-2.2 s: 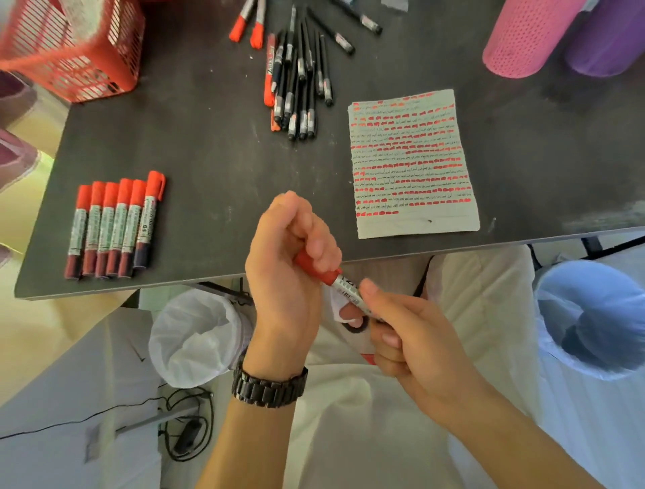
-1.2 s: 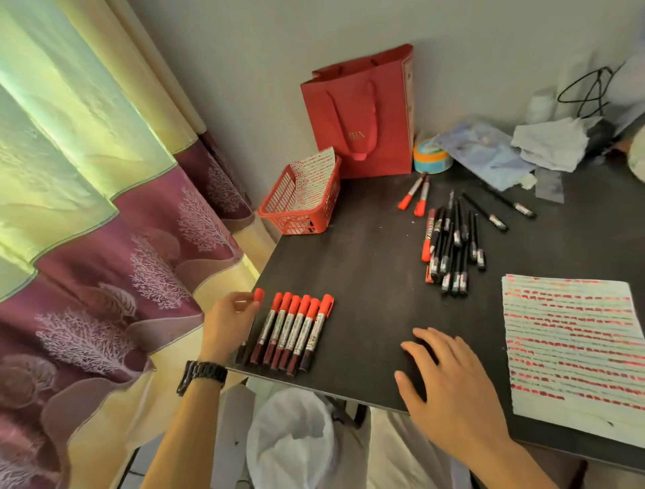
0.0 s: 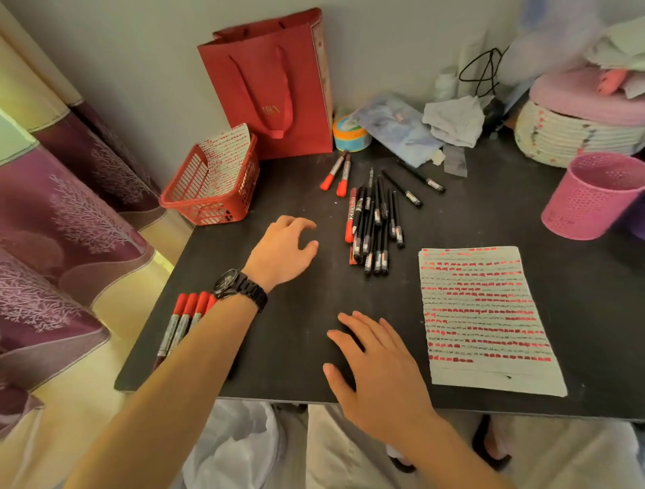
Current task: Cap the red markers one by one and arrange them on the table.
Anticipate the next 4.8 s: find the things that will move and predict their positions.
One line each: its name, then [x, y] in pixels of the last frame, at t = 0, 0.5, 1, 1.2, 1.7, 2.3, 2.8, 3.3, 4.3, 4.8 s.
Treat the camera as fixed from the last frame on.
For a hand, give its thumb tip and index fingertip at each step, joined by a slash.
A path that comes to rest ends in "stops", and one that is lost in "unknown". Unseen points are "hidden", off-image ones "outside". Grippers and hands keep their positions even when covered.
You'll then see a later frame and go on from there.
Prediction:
red-capped marker: [335, 169] [335, 168] [303, 212] [313, 232] [472, 403] [530, 466] outside [573, 346] [540, 339] [538, 340]
left hand: [315, 240]/[315, 224] [328, 205]/[329, 187] [288, 227]/[284, 229] [283, 248]/[294, 260] [415, 370]/[430, 420] [492, 437]/[476, 484] [444, 431]/[439, 478] [483, 376]/[445, 324] [482, 372]/[441, 325] [481, 370]/[441, 324]
right hand: [328, 364]/[329, 337] [330, 364]/[329, 338] [328, 364]/[327, 339] [325, 360]/[324, 332] [485, 362]/[469, 372] [564, 382]/[586, 449] outside [572, 303]/[522, 319] [501, 328]/[507, 345] [498, 327]/[505, 346]

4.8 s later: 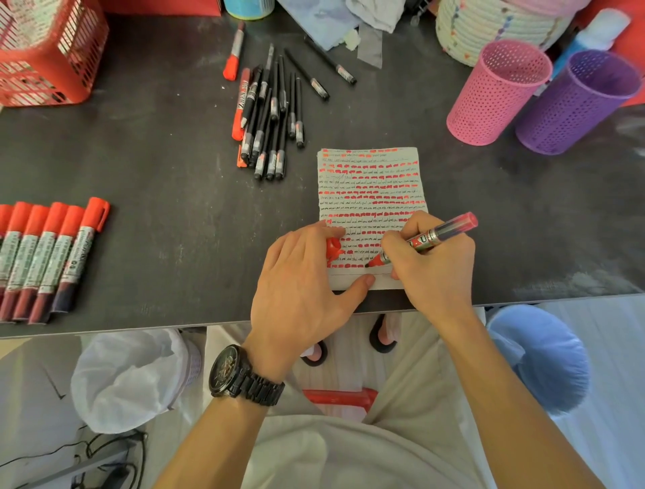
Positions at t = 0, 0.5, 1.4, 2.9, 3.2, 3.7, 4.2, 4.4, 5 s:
red-capped marker: [424, 240] [425, 240] [449, 235] [391, 379] [378, 383] [366, 395] [323, 410] [316, 403] [324, 396]
left hand: [370, 274]/[337, 231] [370, 275]/[337, 231] [370, 273]/[339, 230] [358, 381]/[357, 360] [350, 385]/[354, 366] [341, 393]/[345, 375] [253, 295]/[261, 347] [249, 279]/[250, 341] [256, 260]/[263, 327]
right hand: [391, 231]/[394, 250] [391, 230]/[392, 246] [411, 218]/[416, 236] [388, 368]/[383, 371] [381, 377]/[368, 369] [375, 387]/[358, 381] [333, 402]/[318, 406] [327, 394]/[320, 392] [338, 396]/[330, 401]

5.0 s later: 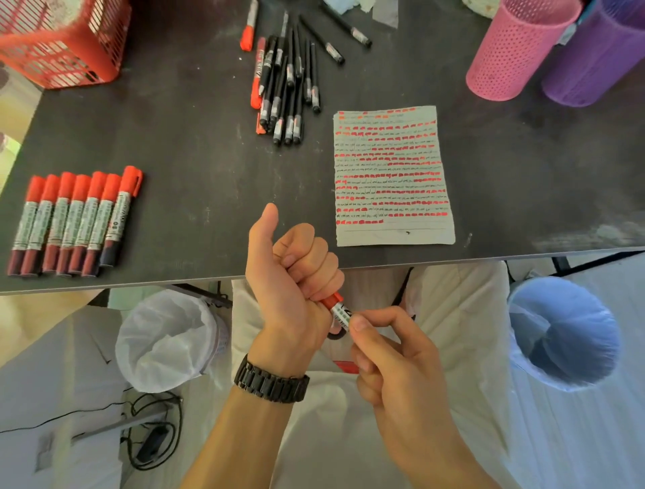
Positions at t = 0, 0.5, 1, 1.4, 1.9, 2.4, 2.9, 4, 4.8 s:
red-capped marker: [343, 316] [312, 279] outside outside outside outside outside stops
red-capped marker: [251, 20] [251, 20] [251, 20] [251, 20] [251, 20] [251, 20] [252, 18] [241, 181] [415, 294]
left hand: [278, 207]/[286, 269] [292, 232]/[301, 231] [57, 184]/[46, 170] outside [18, 187]/[25, 186] [144, 119]/[143, 103] [239, 66]/[254, 33] [192, 197]/[235, 215] [384, 268]/[375, 320]
right hand: [356, 329]/[349, 338] [340, 294]/[330, 291] [237, 246]/[229, 223] [216, 236]/[217, 208] [222, 238]/[217, 211] [223, 230]/[215, 203] [242, 220]/[220, 209] [246, 204]/[247, 180] [451, 223]/[471, 272]

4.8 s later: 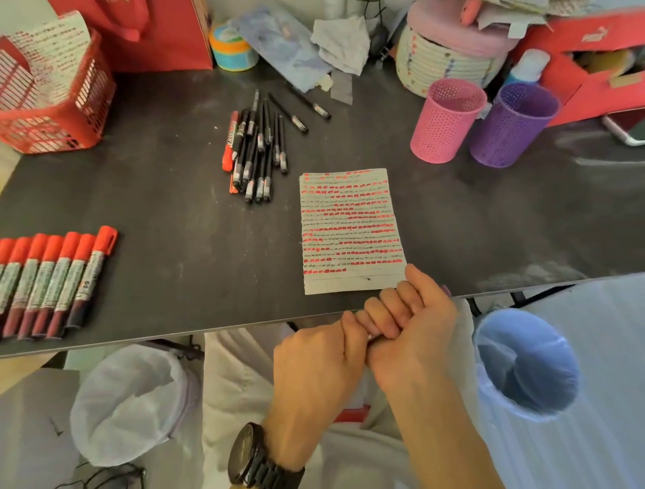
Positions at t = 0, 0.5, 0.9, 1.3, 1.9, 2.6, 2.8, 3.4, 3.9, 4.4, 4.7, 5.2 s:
red-capped marker: [375, 336] [420, 315] [450, 239] [425, 232] [397, 239] [395, 241] [395, 241] [396, 241] [398, 242] [416, 229] [414, 253] [402, 350]
left hand: [346, 313]/[341, 364] [368, 312]/[357, 368] [315, 273]/[308, 292] [350, 274]/[327, 251] [358, 271]/[328, 252] [357, 270]/[327, 253] [357, 270]/[327, 253] [356, 271]/[326, 254] [356, 270]/[326, 253] [346, 265]/[325, 245] [300, 278]/[303, 283] [323, 358]/[335, 347]
right hand: [400, 269]/[419, 313] [426, 261]/[451, 311] [484, 203]/[435, 228] [406, 205]/[392, 230] [370, 234]/[374, 245] [369, 237]/[375, 251] [369, 236]/[374, 249] [371, 235]/[376, 248] [372, 236]/[376, 248] [393, 203]/[392, 220] [413, 246]/[392, 237] [407, 333]/[393, 356]

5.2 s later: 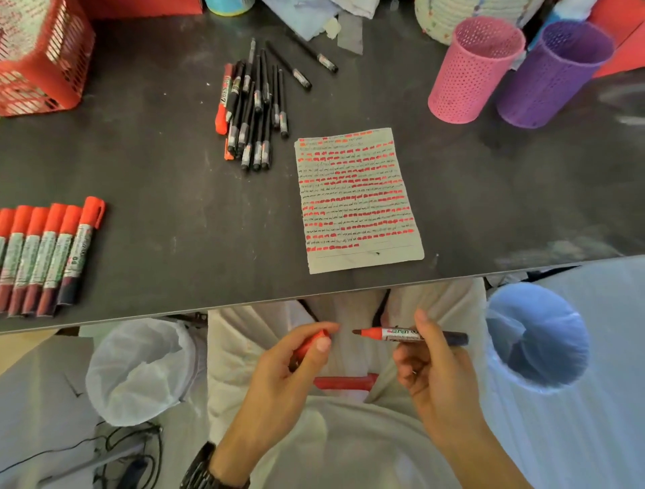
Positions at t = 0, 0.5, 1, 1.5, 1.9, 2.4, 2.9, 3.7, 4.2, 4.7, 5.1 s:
red-capped marker: [411, 335] [399, 334] [375, 344] [360, 361] [333, 356] [303, 342] [287, 299] [121, 258] [100, 255] [111, 246] hidden
left hand: [325, 340]/[338, 328] [337, 345]/[337, 329] [348, 353]/[349, 334] [335, 358]/[340, 348] [247, 269]/[275, 290] [253, 241]/[232, 296] [252, 255]/[248, 243] [116, 214]/[113, 189] [119, 199]/[115, 175] [128, 191]/[123, 186] [213, 117]/[218, 95]
right hand: [417, 315]/[400, 338] [409, 304]/[399, 341] [376, 316]/[378, 363] [368, 353]/[359, 360] [340, 366]/[321, 368] [317, 350]/[322, 377] [297, 301]/[292, 325] [198, 268]/[204, 238] [195, 272]/[198, 240] stops

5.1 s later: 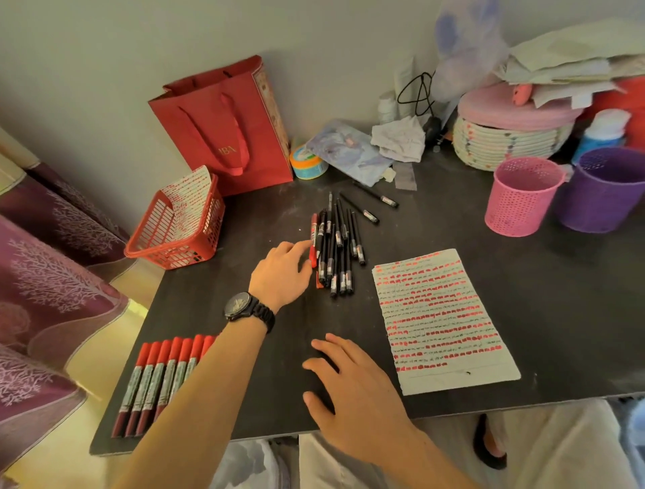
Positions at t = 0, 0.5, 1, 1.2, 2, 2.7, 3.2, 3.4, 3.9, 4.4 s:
red-capped marker: [313, 239] [313, 239] [293, 254] [269, 274] [287, 291] [237, 287] [367, 327] [429, 369] [480, 448] [524, 323]
left hand: [308, 258]/[310, 240] [290, 265]/[292, 244] [290, 268]/[280, 269] [277, 286]/[267, 289] [277, 302]/[278, 295] [230, 303]/[226, 289] [332, 335]/[354, 338] [393, 364]/[416, 401] [447, 422]/[443, 484] [422, 366]/[405, 369]
right hand: [305, 393]/[303, 365] [304, 390]/[301, 361] [303, 390]/[300, 362] [300, 391]/[297, 359] [312, 367]/[307, 363] [312, 374]/[309, 373] [373, 310]/[358, 311] [430, 324]/[412, 340] [497, 363]/[537, 429] [563, 277]/[505, 316]

